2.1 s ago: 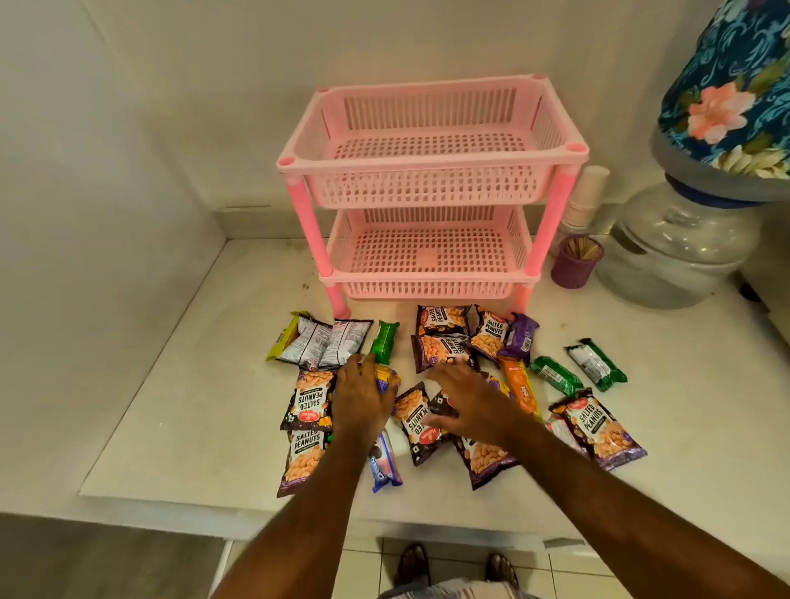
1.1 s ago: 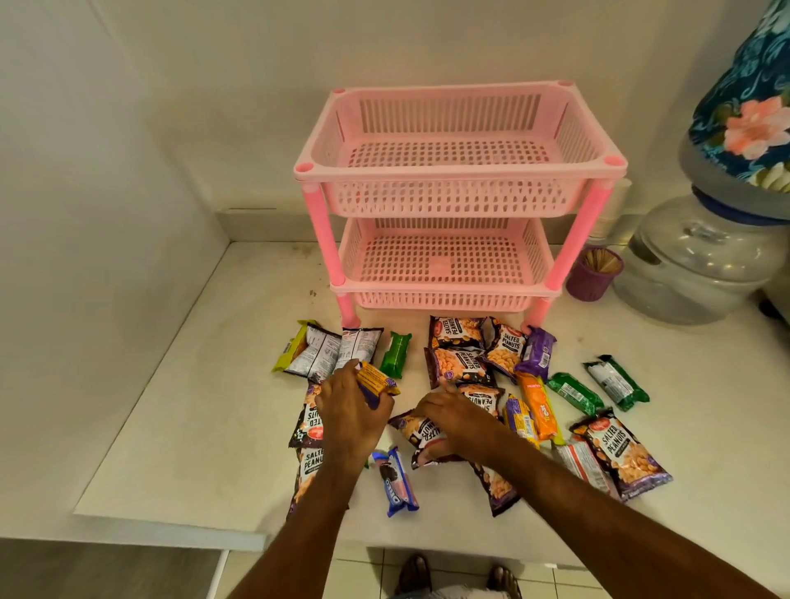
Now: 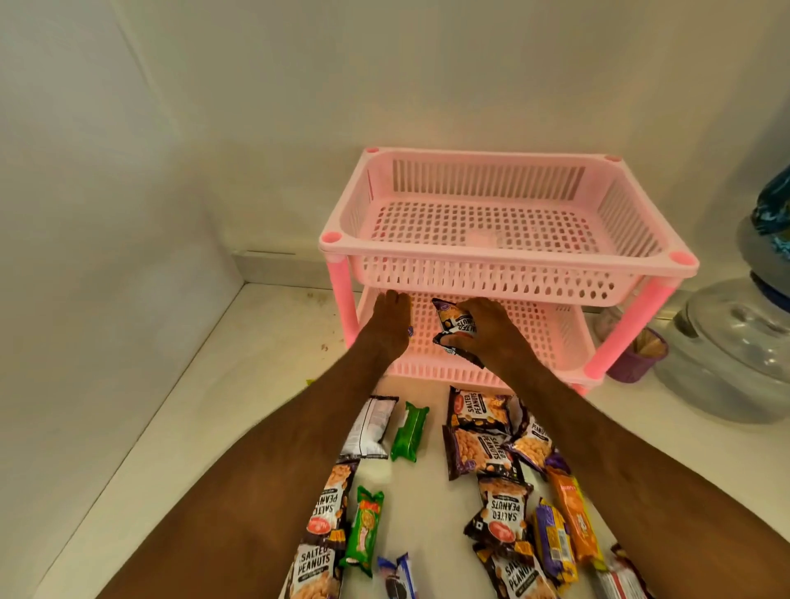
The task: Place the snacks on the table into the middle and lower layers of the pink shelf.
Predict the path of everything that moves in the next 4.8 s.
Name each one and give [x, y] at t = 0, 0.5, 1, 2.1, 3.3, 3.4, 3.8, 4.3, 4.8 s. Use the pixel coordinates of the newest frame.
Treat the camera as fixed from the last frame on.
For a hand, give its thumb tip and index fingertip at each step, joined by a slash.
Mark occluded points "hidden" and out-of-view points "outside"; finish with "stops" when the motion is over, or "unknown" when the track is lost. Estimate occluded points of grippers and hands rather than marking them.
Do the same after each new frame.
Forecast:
salted peanuts packet: [454, 325] [439, 325] [419, 334] stops
green biscuit pack: [410, 431] [410, 431] [410, 431] [410, 431] [422, 430] [424, 428] [439, 366] [457, 317] [462, 334]
salted peanuts packet: [479, 452] [479, 452] [479, 452] [479, 452] [466, 456] [468, 452] [486, 374] [492, 324] [480, 342]
left hand: [403, 328]/[403, 299] [387, 343]/[389, 325] [396, 338]/[395, 326] [381, 455]/[382, 433] [430, 446]/[408, 412] [432, 444]/[411, 409] [451, 380]/[432, 351] [466, 330]/[448, 308] [464, 343]/[446, 326]
right hand: [441, 338]/[457, 310] [428, 335]/[447, 312] [409, 343]/[425, 323] [442, 382]/[442, 382] [477, 456]/[476, 442] [479, 451]/[474, 436] [508, 385]/[491, 364] [507, 329]/[498, 322] [495, 345]/[484, 336]

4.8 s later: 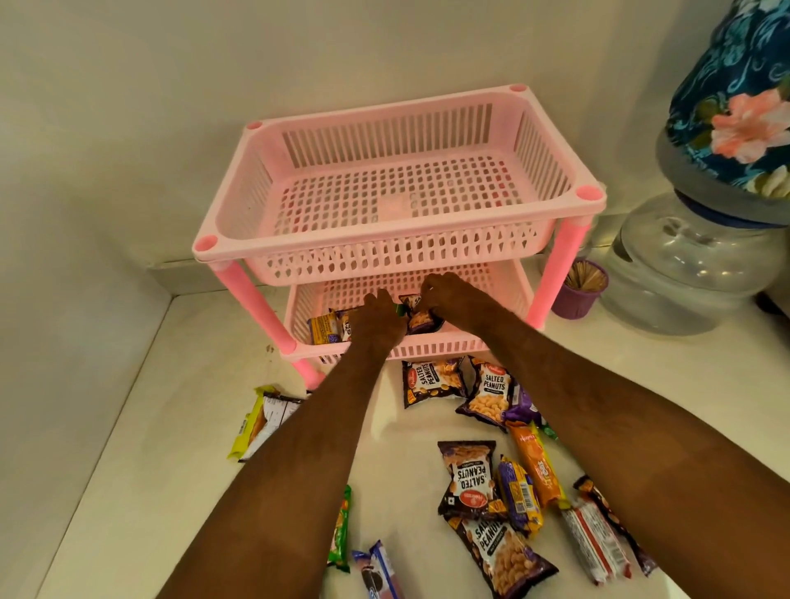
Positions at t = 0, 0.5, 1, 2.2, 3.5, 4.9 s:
salted peanuts packet: [489, 393] [489, 393] [489, 393] [503, 395] [488, 299] [478, 311]
orange biscuit pack: [537, 462] [537, 462] [537, 462] [545, 455] [551, 394] hidden
left hand: [405, 318]/[384, 304] [397, 319]/[391, 324] [412, 375]/[408, 357] [497, 399]/[482, 374] [477, 298]/[481, 281] [417, 378]/[409, 332]
right hand: [434, 314]/[423, 307] [416, 322]/[435, 333] [456, 344]/[456, 344] [522, 458]/[539, 422] [531, 394]/[550, 370] unknown

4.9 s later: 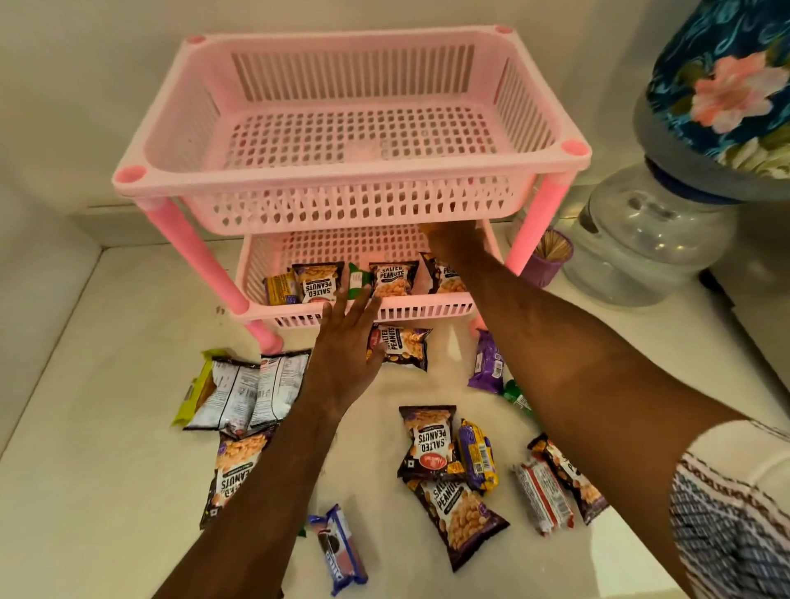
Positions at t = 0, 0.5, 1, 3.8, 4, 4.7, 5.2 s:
salted peanuts packet: [430, 441] [430, 441] [430, 441] [376, 242] stops
yellow and purple biscuit pack: [476, 456] [476, 456] [476, 456] [399, 240] [402, 237] stops
salted peanuts packet: [400, 345] [400, 345] [400, 345] [400, 345] [400, 345] [400, 345] [383, 371]
left hand: [381, 342]/[374, 293] [379, 341]/[374, 293] [407, 395]/[392, 364] [373, 261]/[373, 253] [365, 259]/[371, 244] [317, 434]/[306, 414] [314, 478]/[280, 450]

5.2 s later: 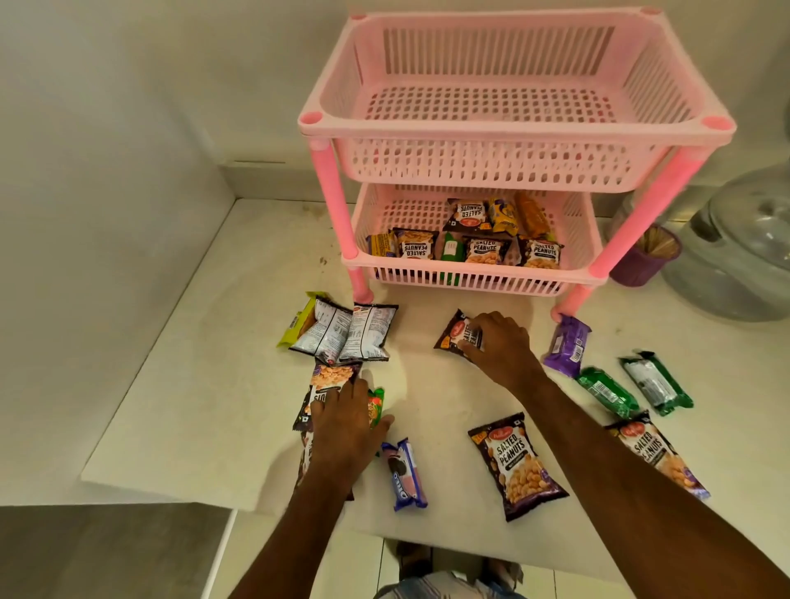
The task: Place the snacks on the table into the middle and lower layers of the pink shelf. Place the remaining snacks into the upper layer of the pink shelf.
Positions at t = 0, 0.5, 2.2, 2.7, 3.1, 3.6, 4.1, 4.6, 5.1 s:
green and orange biscuit pack: [374, 405] [381, 403] hidden hidden hidden hidden [385, 214] stops
salted peanuts packet: [462, 335] [462, 341] hidden hidden [422, 214] stops
blue Oreo pack: [404, 474] [404, 474] [404, 474] [404, 474] [404, 474] [404, 474] [404, 474] [404, 474] [411, 453]
right hand: [462, 342]/[472, 326] [470, 364]/[468, 332] unknown

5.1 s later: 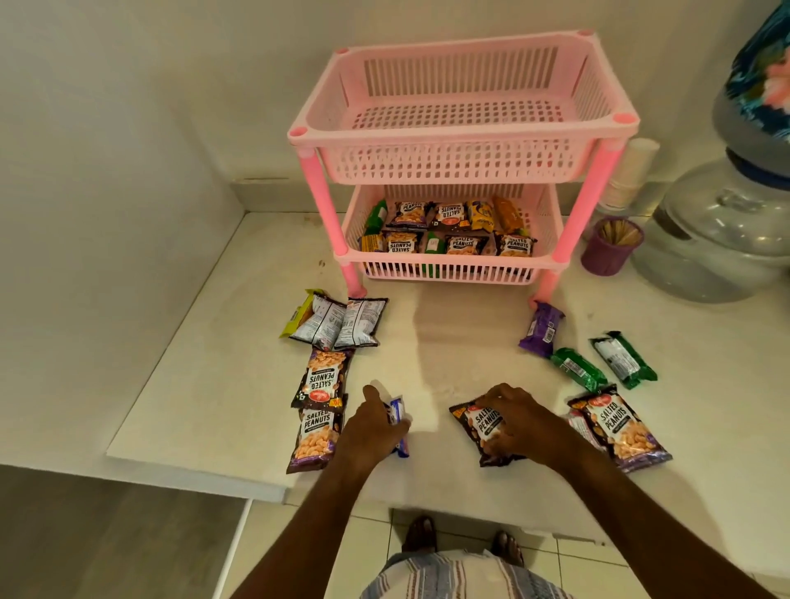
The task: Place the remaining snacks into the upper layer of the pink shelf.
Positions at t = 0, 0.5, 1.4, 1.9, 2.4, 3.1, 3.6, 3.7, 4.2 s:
blue Oreo pack: [396, 425] [380, 333] [349, 96] [348, 125] [346, 150] stops
salted peanuts packet: [486, 430] [459, 342] [405, 71] [395, 116] [387, 151] stops
left hand: [410, 415]/[381, 396] [397, 326]/[371, 308] [358, 92]/[345, 71] unknown
right hand: [483, 450]/[474, 403] [447, 354]/[450, 316] [399, 87]/[414, 55] unknown

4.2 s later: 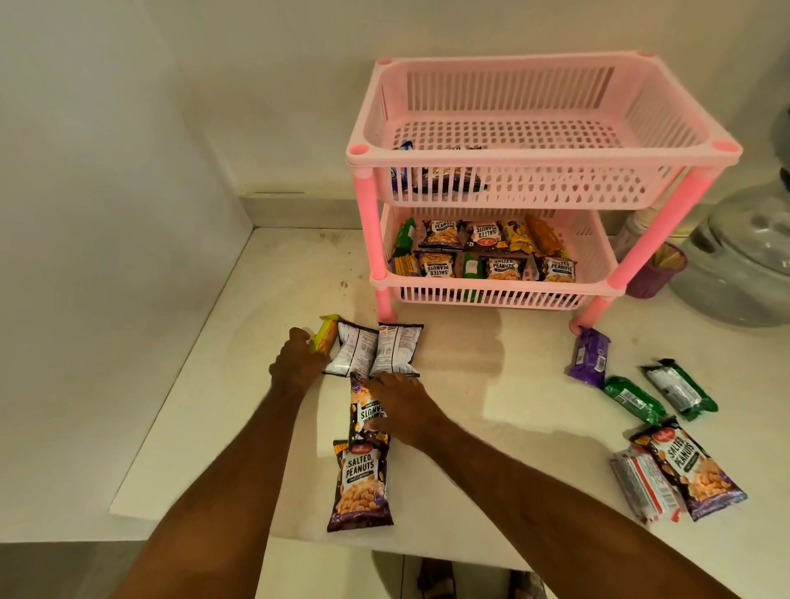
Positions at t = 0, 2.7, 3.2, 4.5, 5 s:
lime yellow biscuit pack: [323, 335] [507, 168] stops
salted peanuts packet: [368, 409] [557, 169] stops
white and red snack pack: [646, 484] [646, 484] [646, 484] [653, 486] [652, 451]
salted peanuts packet: [689, 466] [689, 466] [689, 466] [693, 468] [725, 456]
left hand: [329, 352]/[307, 341] [556, 122]/[526, 133] [582, 246]/[573, 217] [675, 516]/[644, 450] [678, 479]/[641, 415]
right hand: [365, 421]/[367, 378] [582, 111]/[576, 139] [651, 248]/[647, 248] [696, 503]/[670, 438] [715, 476]/[694, 415]

